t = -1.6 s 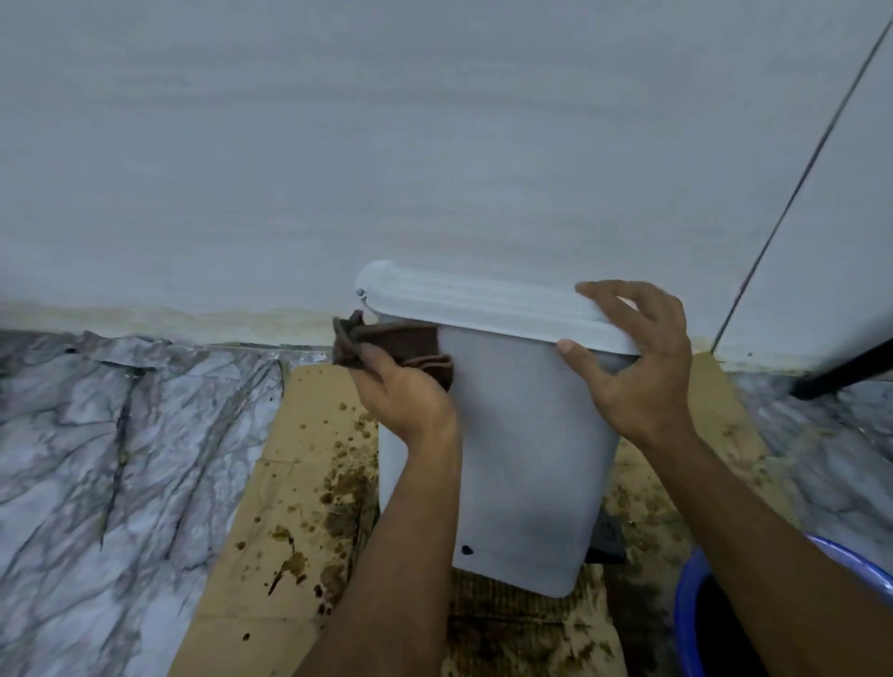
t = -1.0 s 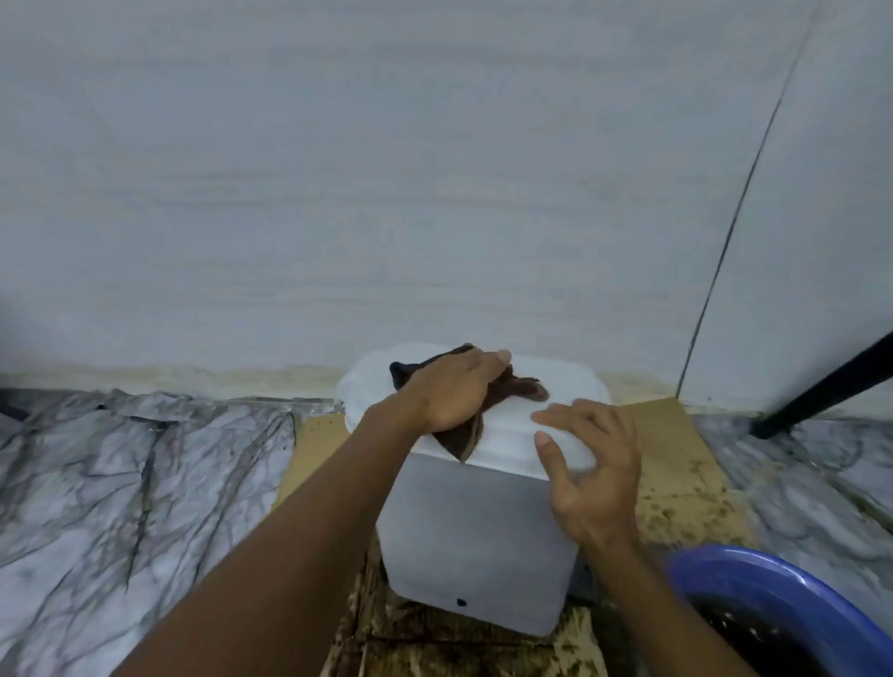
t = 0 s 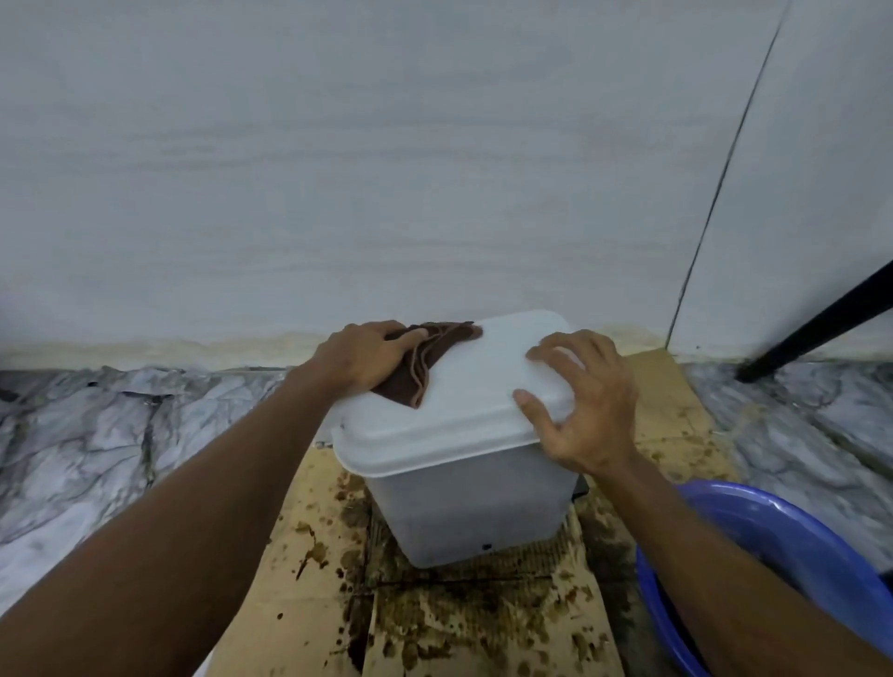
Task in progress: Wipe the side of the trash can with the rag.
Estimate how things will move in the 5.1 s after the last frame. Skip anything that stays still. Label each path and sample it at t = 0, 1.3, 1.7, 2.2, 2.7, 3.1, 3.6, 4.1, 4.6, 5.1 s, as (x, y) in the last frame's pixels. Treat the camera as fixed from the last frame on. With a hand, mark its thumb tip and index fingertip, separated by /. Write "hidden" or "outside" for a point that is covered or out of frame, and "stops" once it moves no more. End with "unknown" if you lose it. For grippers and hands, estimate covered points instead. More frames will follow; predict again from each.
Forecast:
gray pedal trash can with white lid: (465, 440) (495, 484) (495, 478) (518, 462) (480, 446) (473, 454) (482, 421) (477, 383) stops
brown rag: (414, 359) (472, 420) (470, 402) (482, 388) (464, 417) (459, 441) (468, 328) (457, 329) (466, 354) (481, 351)
left hand: (424, 324)/(416, 332) (483, 396)/(447, 349) (483, 371)/(449, 360) (487, 365)/(424, 361) (481, 397)/(432, 343) (461, 412)/(436, 366) (458, 300)/(451, 275) (464, 352)/(427, 308) (507, 371)/(466, 316) (515, 367)/(488, 310)
right hand: (519, 386)/(533, 355) (511, 428)/(577, 371) (503, 427)/(580, 368) (539, 385)/(558, 316) (500, 404)/(512, 355) (469, 530)/(495, 404) (495, 350)/(500, 288) (494, 222)/(484, 244) (480, 231)/(479, 244) (490, 231)/(488, 245)

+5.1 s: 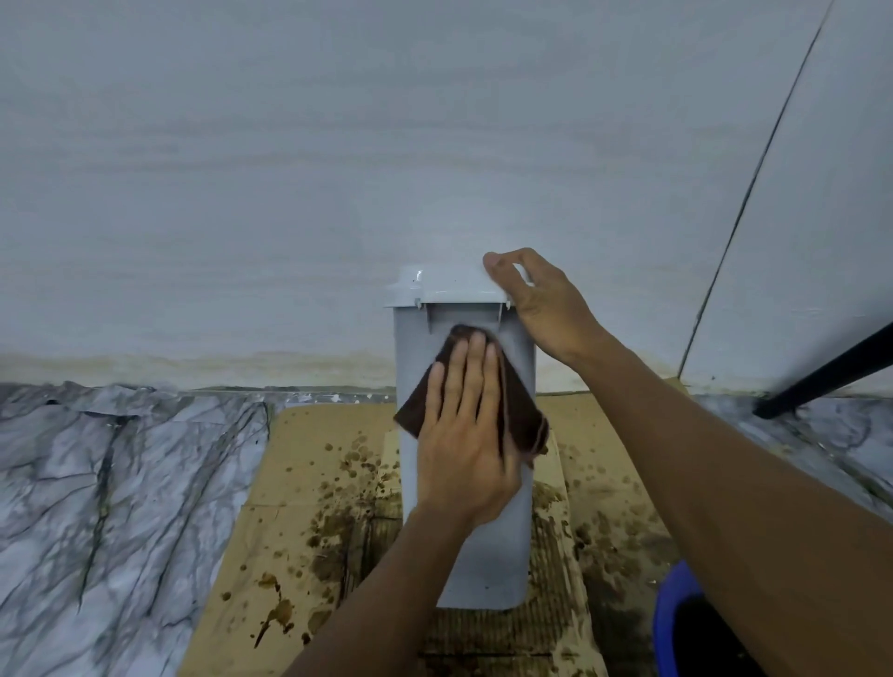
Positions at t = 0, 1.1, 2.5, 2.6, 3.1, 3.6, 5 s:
gray pedal trash can with white lid: (463, 436) (462, 434) (459, 415) (457, 415) (459, 414) (456, 417) (467, 462)
brown rag: (472, 395) (473, 385) (480, 544) (475, 559) (485, 496) (467, 448) (398, 314)
left hand: (512, 415)/(481, 346) (514, 402)/(490, 339) (521, 589)/(540, 535) (507, 601)/(529, 546) (536, 542)/(537, 498) (477, 452)/(488, 395) (371, 264)/(409, 278)
right hand: (485, 253)/(483, 268) (486, 255)/(482, 267) (455, 280)/(483, 268) (452, 279)/(481, 266) (453, 281)/(482, 267) (451, 278)/(481, 268) (470, 328)/(494, 292)

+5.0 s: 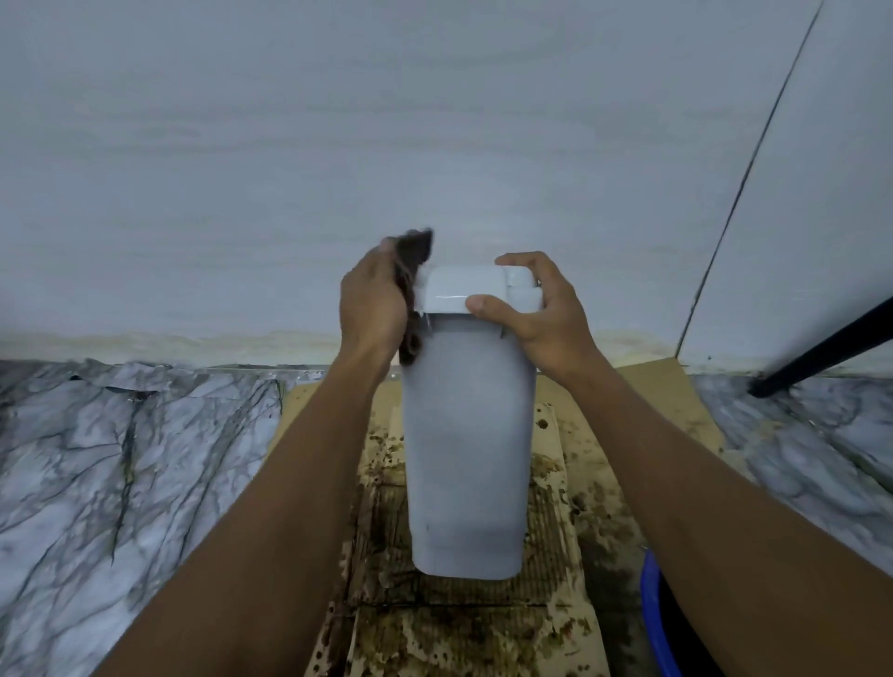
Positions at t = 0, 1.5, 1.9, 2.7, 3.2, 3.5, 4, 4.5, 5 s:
gray pedal trash can with white lid: (470, 419) (465, 392) stops
brown rag: (407, 286) (467, 457) (468, 479) (484, 476) (472, 479) (477, 384) (457, 513) (493, 418) (447, 509)
left hand: (382, 239)/(417, 252) (497, 464)/(479, 399) (495, 491)/(479, 434) (520, 494)/(519, 434) (489, 496)/(511, 441) (510, 386)/(497, 328) (468, 542)/(496, 488) (535, 435)/(537, 379) (456, 529)/(475, 481)
right hand: (473, 296)/(497, 266) (480, 259)/(498, 246) (484, 255)/(500, 242) (480, 254)/(499, 246) (476, 260)/(496, 248) (482, 255)/(501, 248) (475, 260)/(495, 249) stops

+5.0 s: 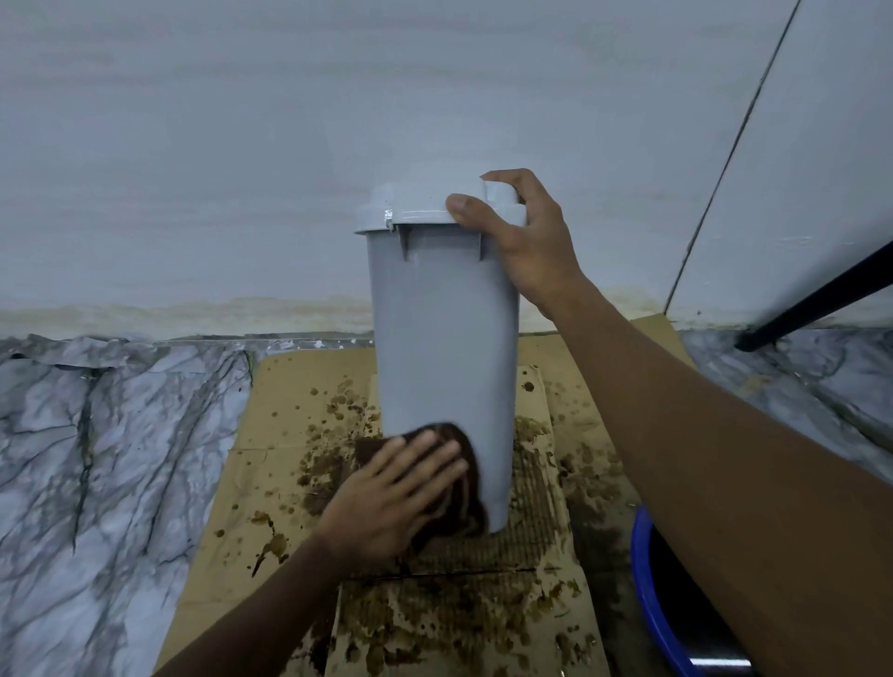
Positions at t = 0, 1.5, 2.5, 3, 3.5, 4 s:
gray pedal trash can with white lid: (444, 349) (461, 481) (507, 444) (457, 426) (446, 411) (457, 370)
brown rag: (430, 483) (421, 364) (453, 302) (359, 314) (355, 316) (348, 280)
left hand: (440, 503)/(459, 452) (467, 352)/(471, 318) (520, 284)/(507, 315) (422, 286)/(418, 271) (415, 282)/(404, 264) (389, 263)/(380, 231)
right hand: (450, 195)/(475, 184) (469, 519)/(520, 392) (594, 496)/(619, 376) (520, 444)/(512, 332) (518, 431)/(502, 299) (492, 301)/(517, 236)

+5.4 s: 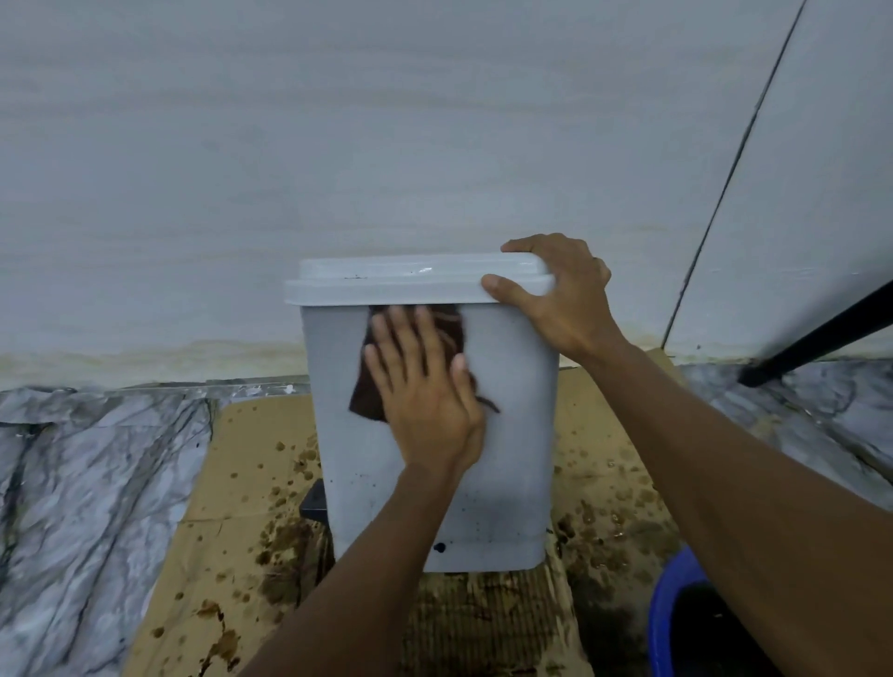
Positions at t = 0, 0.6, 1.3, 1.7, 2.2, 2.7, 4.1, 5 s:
brown rag: (412, 363) (466, 385) (491, 426) (447, 495) (466, 510) (481, 505) (378, 515) (432, 485)
left hand: (455, 350)/(413, 305) (512, 403)/(505, 347) (532, 449)/(534, 395) (471, 514)/(489, 465) (483, 542)/(508, 496) (505, 537)/(523, 488) (381, 494)/(325, 501) (466, 474)/(406, 447)
right hand: (489, 270)/(507, 246) (489, 276)/(516, 248) (483, 299)/(520, 251) (486, 284)/(516, 252) (477, 311)/(517, 252) stops

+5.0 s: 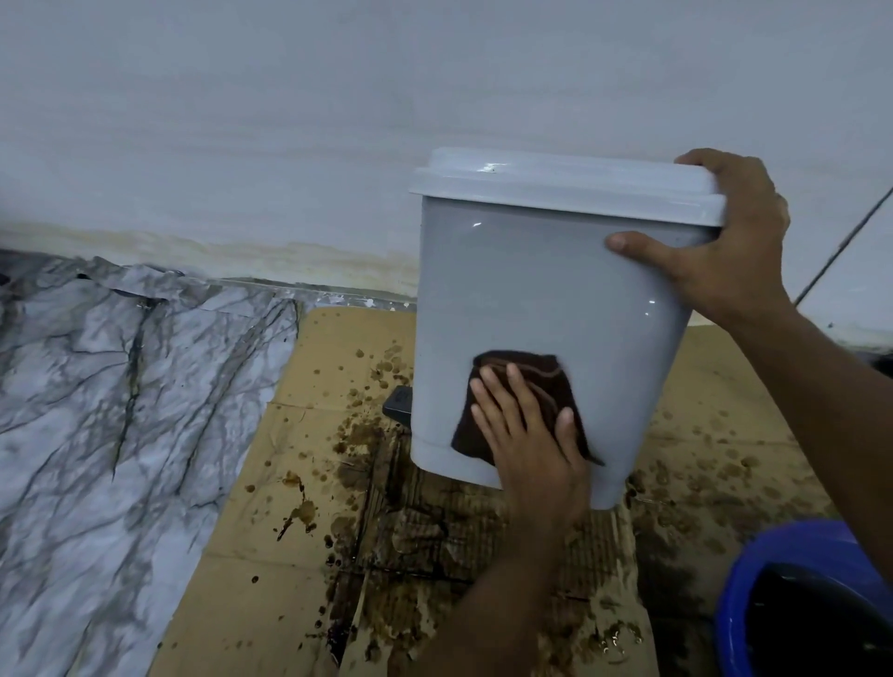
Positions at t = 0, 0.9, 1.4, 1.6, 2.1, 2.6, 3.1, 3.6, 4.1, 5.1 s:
gray pedal trash can with white lid: (547, 321) (547, 322) (544, 318) (542, 317) (544, 322) (547, 338) (554, 350) (564, 421) (557, 419) (551, 468)
brown rag: (523, 408) (455, 387) (583, 427) (530, 338) (513, 422) (529, 320) (383, 270) (557, 296) (460, 266) (487, 393)
left hand: (561, 403)/(503, 366) (478, 377)/(419, 359) (616, 464)/(619, 407) (570, 364)/(560, 303) (523, 451)/(558, 410) (561, 349)/(565, 286) (336, 253)/(363, 243) (635, 257)/(638, 250) (501, 214)/(486, 237) (476, 318)/(412, 318)
right hand: (619, 229)/(685, 165) (617, 228)/(679, 168) (620, 226)/(683, 167) (618, 223)/(678, 167) (619, 230)/(678, 171) (619, 242)/(682, 177) (625, 281)/(700, 207) (660, 415)/(724, 330) (670, 443)/(727, 349) (618, 569)/(580, 325)

